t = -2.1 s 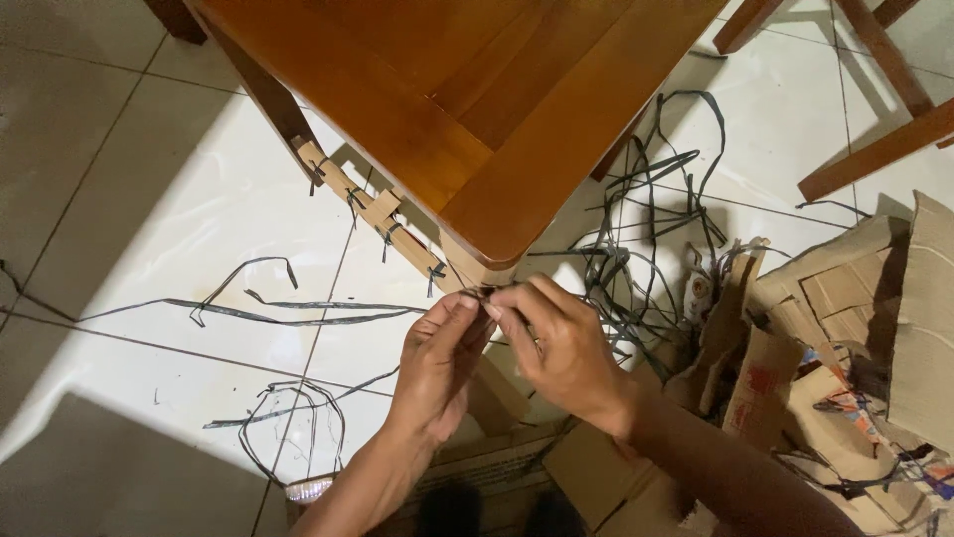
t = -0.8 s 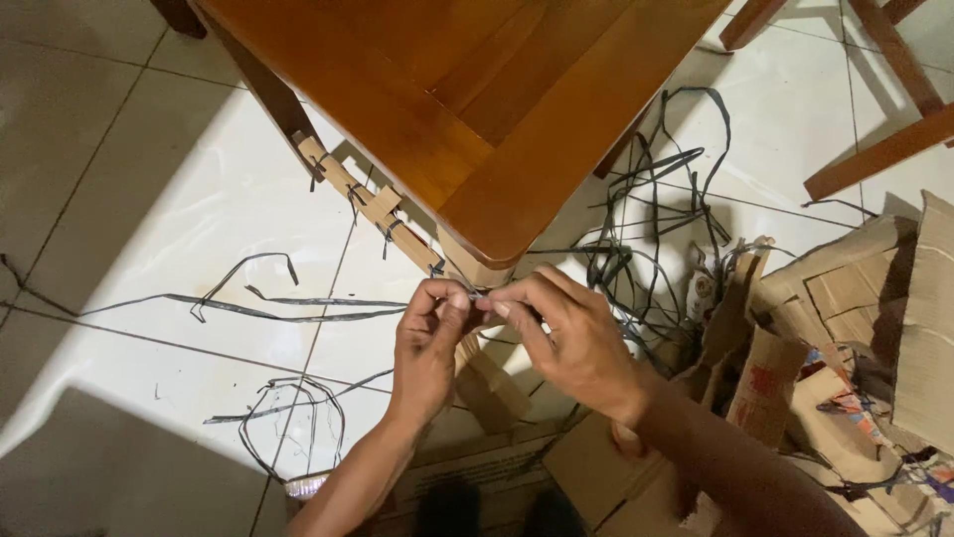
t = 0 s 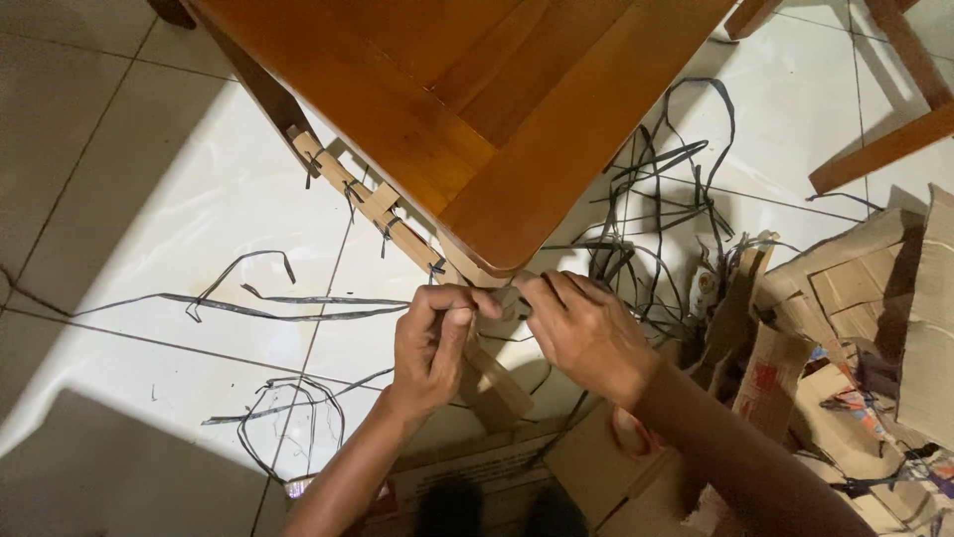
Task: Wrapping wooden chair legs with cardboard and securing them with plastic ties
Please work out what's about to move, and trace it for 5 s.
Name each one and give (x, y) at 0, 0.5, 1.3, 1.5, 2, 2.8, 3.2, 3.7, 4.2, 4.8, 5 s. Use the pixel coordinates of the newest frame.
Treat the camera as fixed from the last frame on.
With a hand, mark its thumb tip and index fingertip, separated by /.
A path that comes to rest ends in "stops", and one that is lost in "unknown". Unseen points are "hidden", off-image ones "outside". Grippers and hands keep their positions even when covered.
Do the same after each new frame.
left hand: (467, 306)/(476, 312) (448, 282)/(459, 294) (467, 306)/(479, 317) (460, 300)/(471, 311) (448, 282)/(460, 296) (448, 282)/(464, 294) (444, 283)/(459, 295) (444, 282)/(458, 293) (443, 284)/(460, 293) (493, 330)/(452, 299) (485, 310)/(465, 302)
right hand: (529, 293)/(528, 297) (529, 278)/(526, 304) (533, 275)/(524, 303) (534, 279)/(524, 304) (533, 318)/(521, 340) (547, 284)/(534, 306) (554, 304)/(521, 285) (501, 298)/(509, 281) (507, 286)/(510, 284) stops

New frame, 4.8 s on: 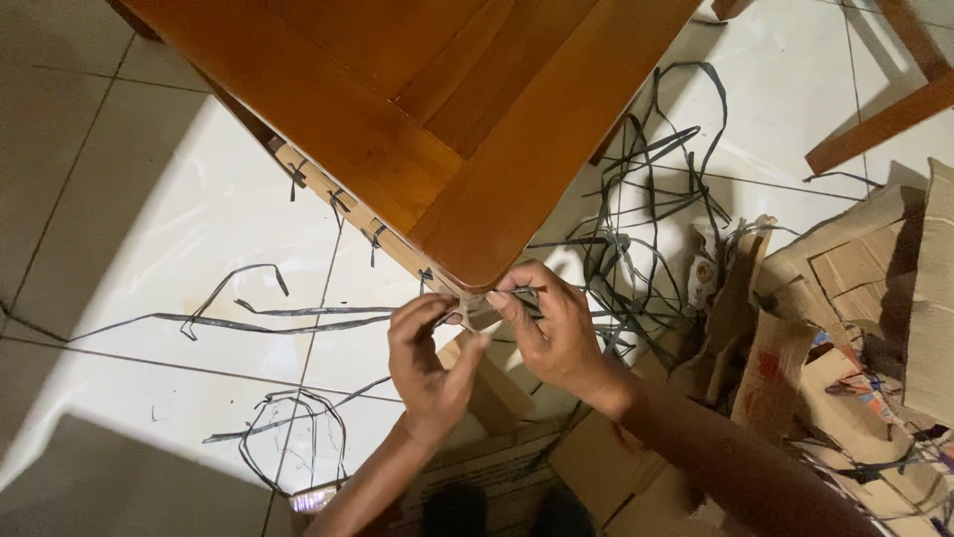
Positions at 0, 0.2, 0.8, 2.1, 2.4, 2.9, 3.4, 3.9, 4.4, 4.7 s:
left hand: (484, 338)/(441, 308) (476, 317)/(455, 309) (471, 299)/(455, 304) (476, 307)/(479, 309) (479, 303)/(483, 310) (472, 305)/(476, 310) stops
right hand: (497, 297)/(504, 291) (497, 293)/(502, 290) (492, 294)/(500, 291) (504, 306)/(505, 312) (504, 320)/(505, 328) (502, 307)/(492, 304) (497, 298)/(489, 306) (490, 303)/(485, 310) (485, 302)/(480, 306) (488, 313)/(481, 307)

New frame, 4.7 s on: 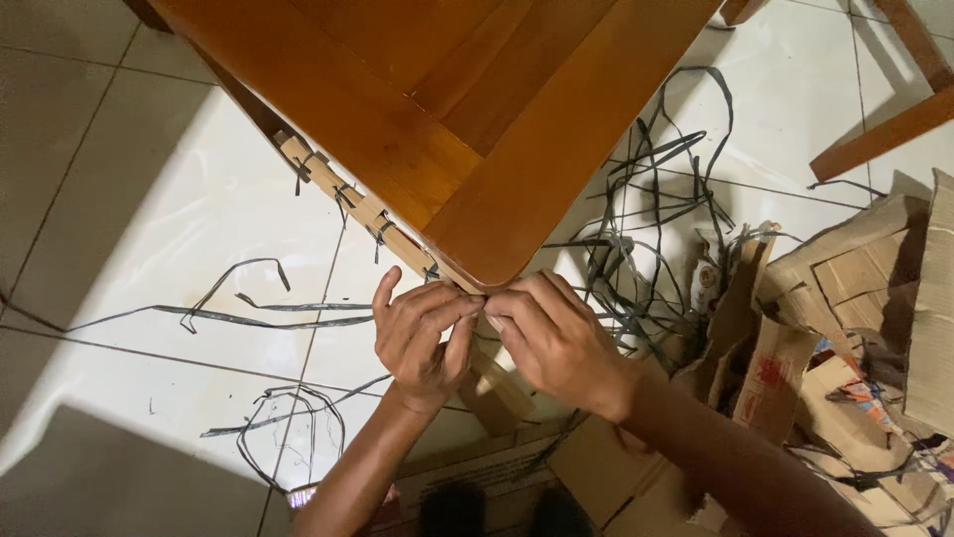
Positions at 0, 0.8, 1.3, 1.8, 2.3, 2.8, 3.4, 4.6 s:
right hand: (494, 312)/(487, 306) (496, 319)/(495, 312) (516, 318)/(515, 313) (527, 306)/(525, 302) (511, 303)/(508, 297) (493, 303)/(505, 297) (487, 301)/(502, 299) (506, 300)/(502, 295)

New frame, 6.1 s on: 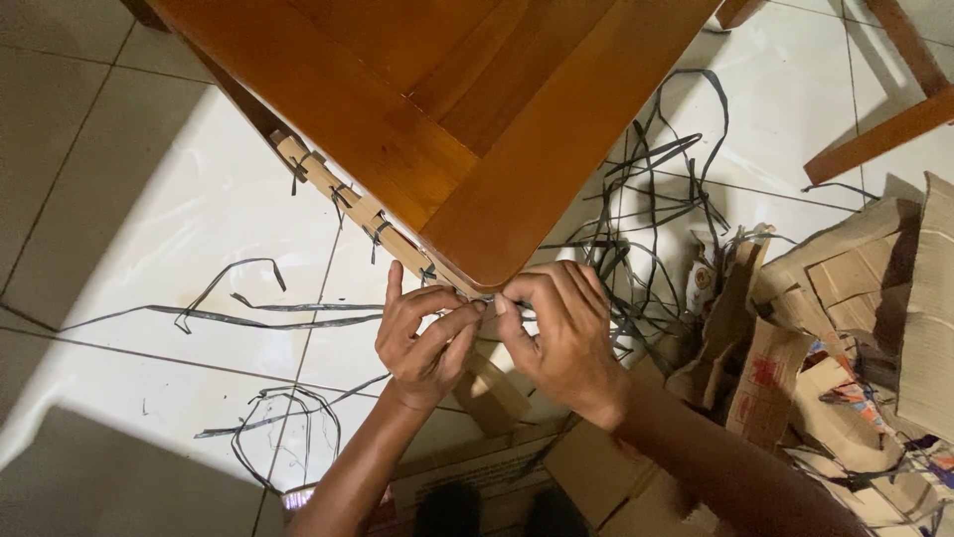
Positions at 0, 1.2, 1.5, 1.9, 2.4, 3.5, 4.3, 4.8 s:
short black plastic tie: (487, 301) (498, 303) (504, 302) (499, 303) (501, 306) (518, 308) stops
left hand: (479, 304)/(478, 314) (470, 300)/(474, 303) (466, 302)/(467, 306) (479, 305)/(468, 307) (469, 304)/(465, 308) (512, 316)/(453, 248) (505, 299)/(485, 251) (475, 378)/(447, 322)
right hand: (500, 292)/(508, 296) (524, 297)/(521, 302) (535, 300)/(528, 300) (529, 317)/(513, 311) (523, 295)/(514, 320) (514, 404)/(506, 394) (556, 466)/(550, 448) (627, 439)/(629, 431)

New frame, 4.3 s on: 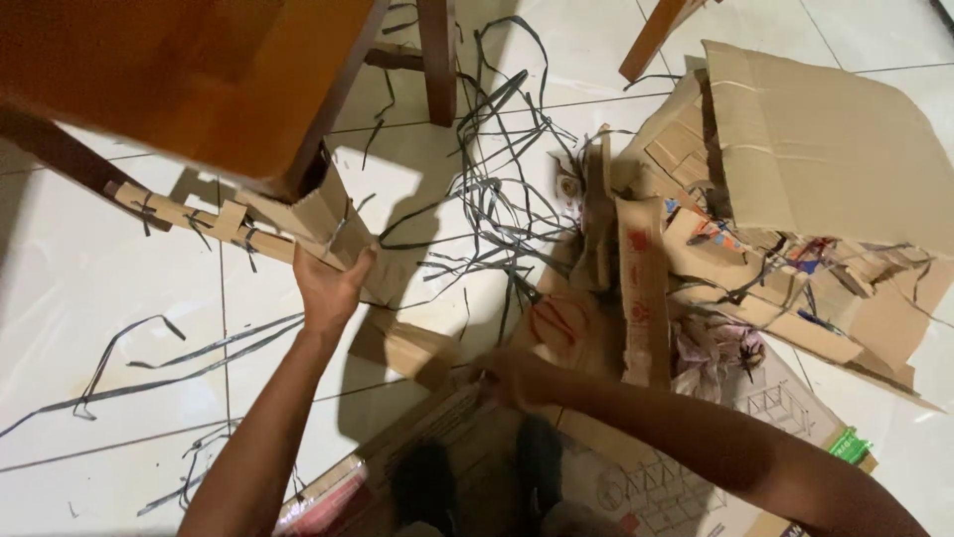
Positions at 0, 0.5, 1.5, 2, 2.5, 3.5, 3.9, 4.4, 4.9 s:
long black plastic tie: hidden hidden (454, 279) (465, 288) (457, 310) (448, 279) (491, 300) (498, 321) (508, 298)
tangle of black plastic ties: (499, 194) (499, 194) (500, 163) (499, 199) (501, 204) (501, 204) (501, 204) (501, 204) (516, 203)
left hand: (372, 254)/(335, 217) (350, 320)/(319, 288) (457, 317)/(455, 305) (460, 332)/(461, 325) (453, 330)/(450, 325) (414, 309)/(425, 321) (456, 323)/(469, 335) (485, 349)/(491, 343) (465, 325)/(464, 330)
right hand: (482, 387)/(477, 376) (533, 339)/(537, 334) (487, 224)/(490, 222) (486, 280)/(496, 266) (465, 306)/(472, 304) (570, 272)/(574, 262) (531, 276)/(527, 262) (524, 273)/(518, 265) (631, 209)/(615, 209)

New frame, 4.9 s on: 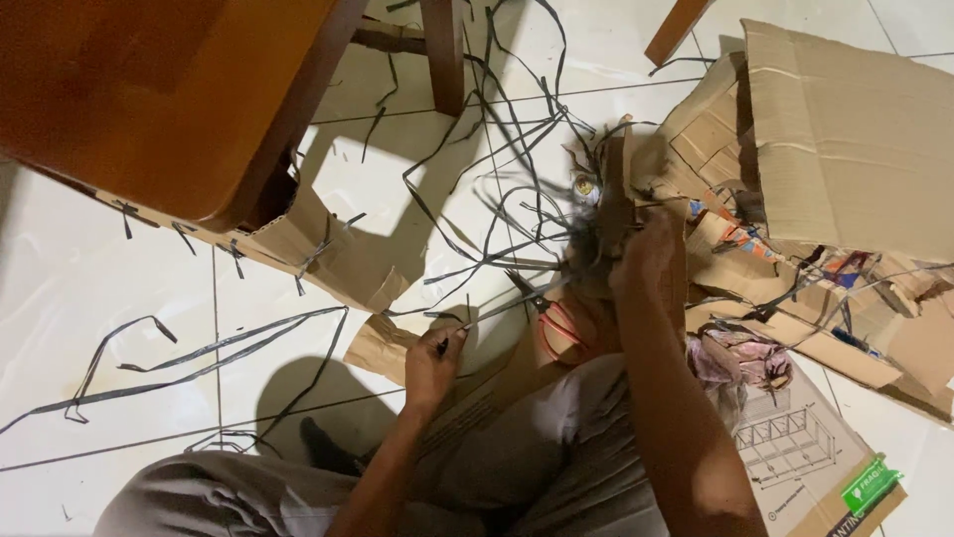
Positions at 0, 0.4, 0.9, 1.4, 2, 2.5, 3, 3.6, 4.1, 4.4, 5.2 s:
long black plastic tie: (510, 304) (500, 312) (499, 307) (496, 305) (478, 300) (485, 289) (483, 283) (479, 297) (461, 332) (460, 330) (420, 337)
tangle of black plastic ties: (522, 201) (531, 198) (523, 200) (522, 215) (513, 225) (510, 223) (511, 219) (519, 232) (504, 240) stops
left hand: (462, 333)/(462, 336) (468, 333)/(467, 335) (472, 330)/(472, 318) (475, 334)/(474, 316) (476, 332)/(477, 326) (480, 334)/(474, 314) (482, 329)/(470, 306) (470, 316)/(472, 308) (439, 314)/(452, 338) (391, 310)/(415, 300) (373, 300)/(315, 285)
right hand: (648, 211)/(630, 211) (607, 217)/(664, 215) (556, 242)/(554, 223) (543, 252)/(547, 243) (501, 267)/(506, 253) (513, 210)/(514, 187) (515, 191)/(522, 176) (486, 307)/(480, 282) (475, 364)/(478, 361) (504, 337)/(502, 336) (458, 342)/(459, 347)

